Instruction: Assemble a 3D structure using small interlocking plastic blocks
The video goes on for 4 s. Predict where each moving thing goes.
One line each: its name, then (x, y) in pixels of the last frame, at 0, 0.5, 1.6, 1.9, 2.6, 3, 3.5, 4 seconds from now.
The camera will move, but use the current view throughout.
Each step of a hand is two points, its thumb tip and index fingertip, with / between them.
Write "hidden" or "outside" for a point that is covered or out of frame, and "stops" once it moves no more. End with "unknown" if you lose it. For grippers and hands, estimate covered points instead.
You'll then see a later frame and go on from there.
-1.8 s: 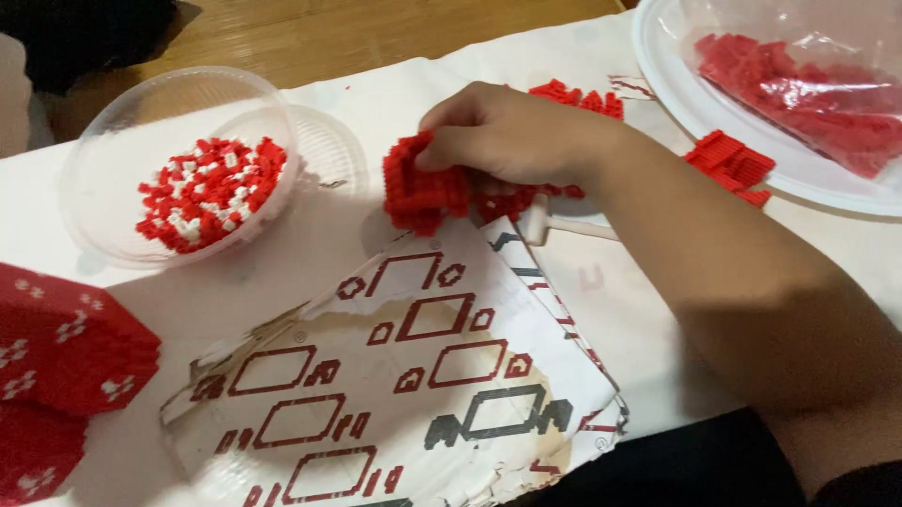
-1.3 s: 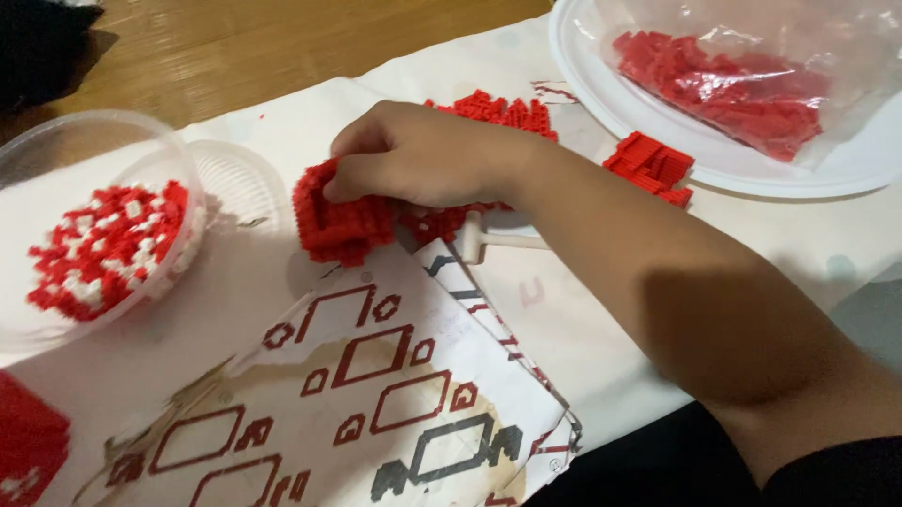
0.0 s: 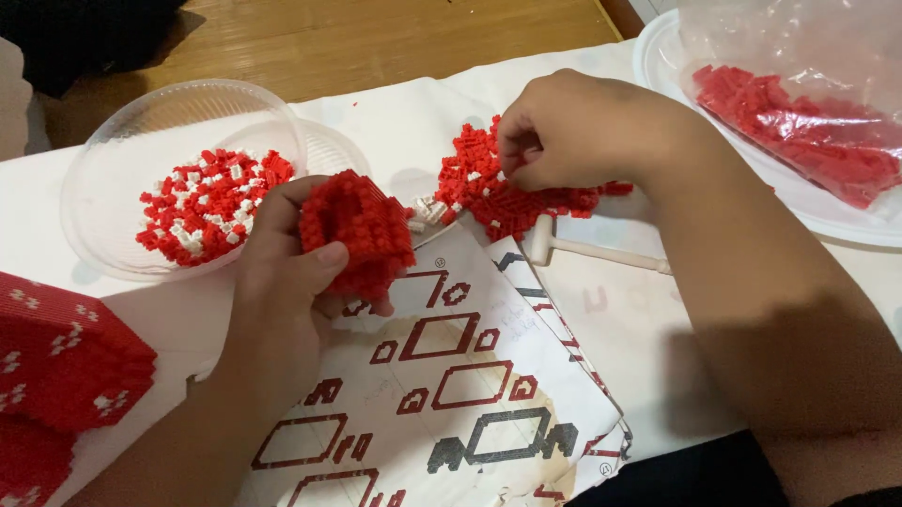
hollow red block assembly: (357, 234) (350, 233) (333, 244) (324, 247) (309, 247) (321, 244) (321, 246) (327, 254)
small red brick: hidden hidden (418, 226) (406, 256) (398, 216) hidden hidden hidden
left hand: (345, 260)/(341, 193) (344, 262)/(345, 190) (337, 244)/(334, 213) (317, 236)/(319, 215) (329, 260)/(308, 221) (320, 252)/(314, 218) (325, 260)/(310, 226) (317, 273)/(318, 211)
right hand: (530, 177)/(522, 185) (489, 187)/(483, 193) (416, 258)/(418, 217) (411, 298)/(407, 235) (402, 237)/(393, 187) (393, 220)/(383, 199) (397, 251)/(380, 219) (406, 223)/(382, 236)

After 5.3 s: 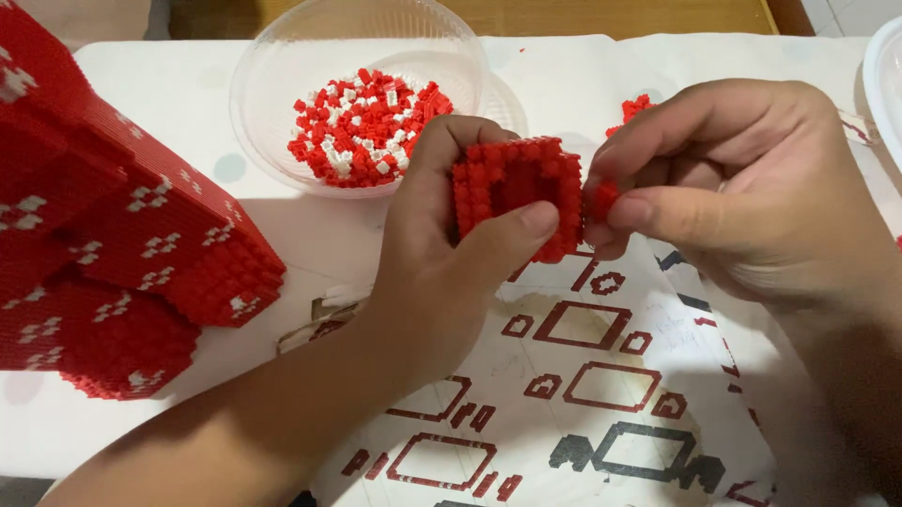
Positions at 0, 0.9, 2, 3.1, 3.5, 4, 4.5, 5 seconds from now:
small red brick: (603, 199) (589, 195) stops
left hand: (539, 214)/(512, 165) (525, 188)/(514, 162) (526, 171)/(520, 151) (525, 174)/(521, 151) (529, 177)/(520, 151) (523, 181)/(513, 158) stops
right hand: (613, 220)/(612, 166) (583, 217)/(603, 165) (592, 214)/(612, 165) (599, 204)/(638, 175) (596, 200)/(641, 175) (593, 202)/(640, 178) stops

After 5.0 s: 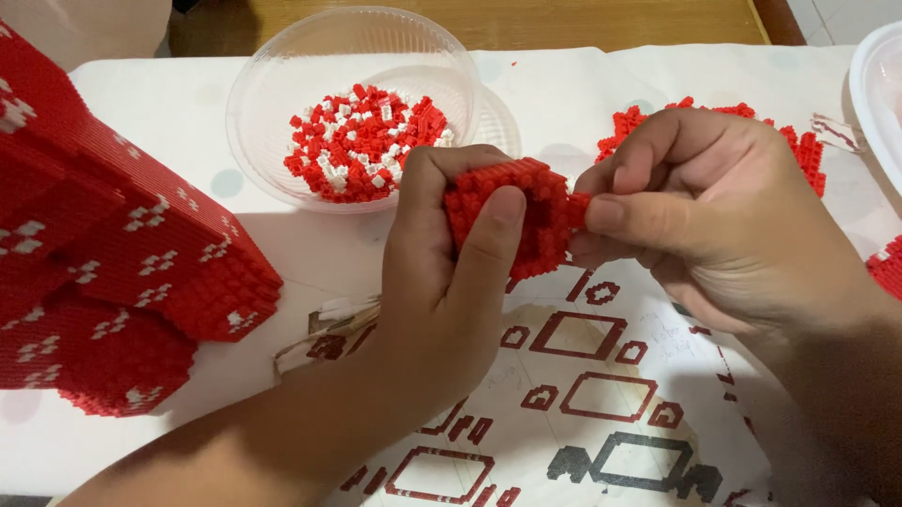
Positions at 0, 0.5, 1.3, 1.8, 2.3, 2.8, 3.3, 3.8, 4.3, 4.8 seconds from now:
hollow red block assembly: (507, 217) (507, 217) (509, 216) (509, 217) (506, 217) (508, 220) (510, 220) (510, 224) (523, 231) (563, 259)
left hand: (502, 197)/(504, 173) (500, 197)/(502, 173) (503, 197)/(506, 171) (504, 197)/(506, 173) (505, 198)/(501, 172) (500, 200)/(502, 170) (507, 208)/(501, 177) (504, 210)/(503, 180) (505, 198)/(522, 193) (532, 205)/(572, 206)
right hand: (586, 211)/(626, 196) (586, 213)/(625, 197) (594, 207)/(629, 193) (593, 205)/(628, 196) (590, 203)/(623, 194) (590, 206)/(624, 192) (587, 212)/(630, 197) (582, 216)/(622, 202) (695, 57)/(673, 109) outside

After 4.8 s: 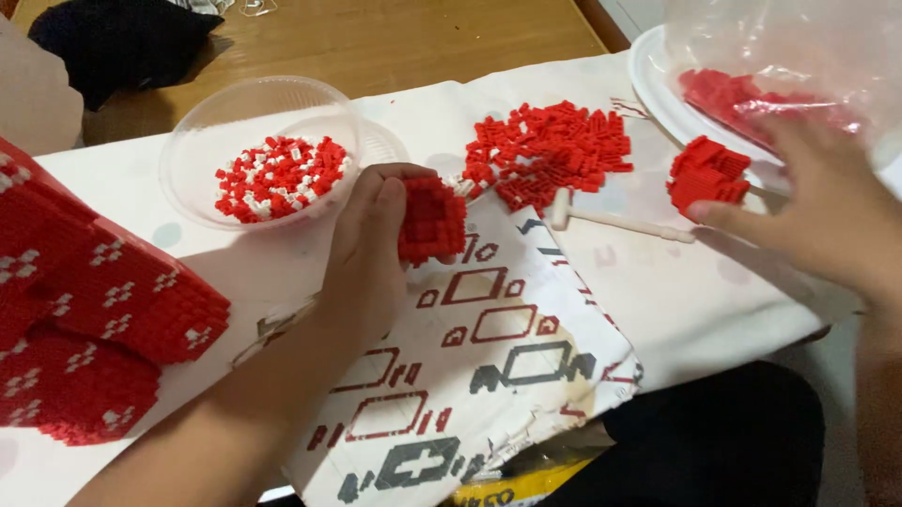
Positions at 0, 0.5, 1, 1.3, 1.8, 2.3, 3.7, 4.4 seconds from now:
hollow red block assembly: (430, 218) (405, 200) (395, 192) (396, 196) (381, 188) stops
red block assembly with one white brick: (709, 177) (593, 88) (505, 149) (492, 173) (500, 153) (506, 130) (514, 137) (487, 108)
left hand: (394, 183)/(429, 183) (359, 166)/(398, 166) (342, 160)/(385, 158) (341, 164)/(387, 161) (321, 154)/(369, 155) stops
right hand: (691, 212)/(750, 116) (587, 168)/(625, 7) (498, 205)/(492, 82) (481, 213)/(468, 112) (502, 211)/(462, 103) (473, 176)/(481, 61) (487, 195)/(493, 96) (483, 161)/(489, 62)

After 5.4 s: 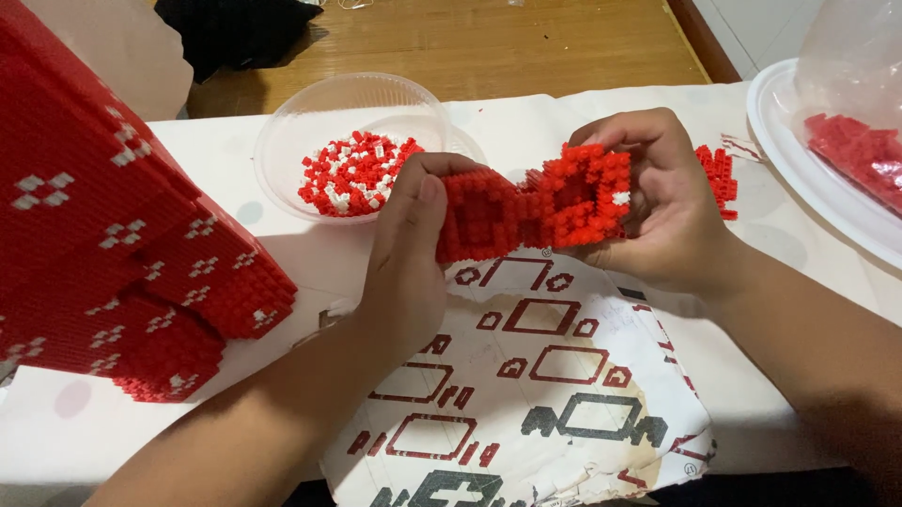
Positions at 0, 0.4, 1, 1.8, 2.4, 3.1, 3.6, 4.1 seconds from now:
red block assembly with one white brick: (582, 196) (583, 196) (581, 197) (580, 199) (580, 200) (579, 200) (582, 199) (606, 177)
left hand: (433, 179)/(479, 176) (437, 181)/(481, 179) (478, 209)/(480, 179) (476, 212)/(480, 181) (480, 204)/(482, 182) (479, 204)/(481, 184) (490, 212)/(481, 183) (463, 194)/(468, 176)
right hand: (561, 259)/(596, 150) (561, 254)/(596, 151) (562, 251)/(596, 150) (559, 253)/(591, 152) (559, 257)/(591, 155) (559, 254)/(590, 155) (562, 256)/(592, 154) (601, 234)/(613, 138)

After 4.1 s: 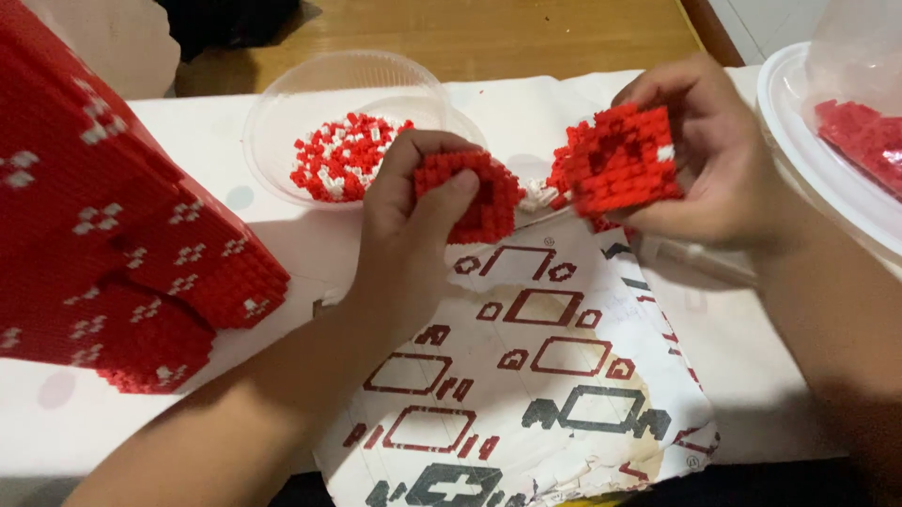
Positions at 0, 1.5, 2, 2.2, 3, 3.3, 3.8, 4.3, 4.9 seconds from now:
hollow red block assembly: (468, 196) (481, 186) (489, 196) (502, 212) (520, 242) (524, 243) (524, 245) (531, 254) (532, 263)
red block assembly with one white brick: (620, 159) (769, 185) stops
small red brick: hidden hidden hidden hidden hidden hidden (659, 144) (586, 233) (573, 242)
left hand: (465, 176)/(471, 157) (467, 150)/(482, 137) (481, 169)/(489, 152) (503, 188)/(514, 169) (530, 217)/(543, 205) (527, 227)/(540, 203) (553, 250)/(548, 212) (553, 248)/(560, 222) (554, 256)/(558, 234)
right hand: (609, 220)/(625, 119) (700, 119)/(729, 140) (676, 127)/(657, 126) (700, 145)/(681, 149) (699, 193)/(711, 190) (696, 207)/(712, 198) (662, 152)/(661, 129) (594, 240)/(576, 205) (584, 247)/(573, 225)

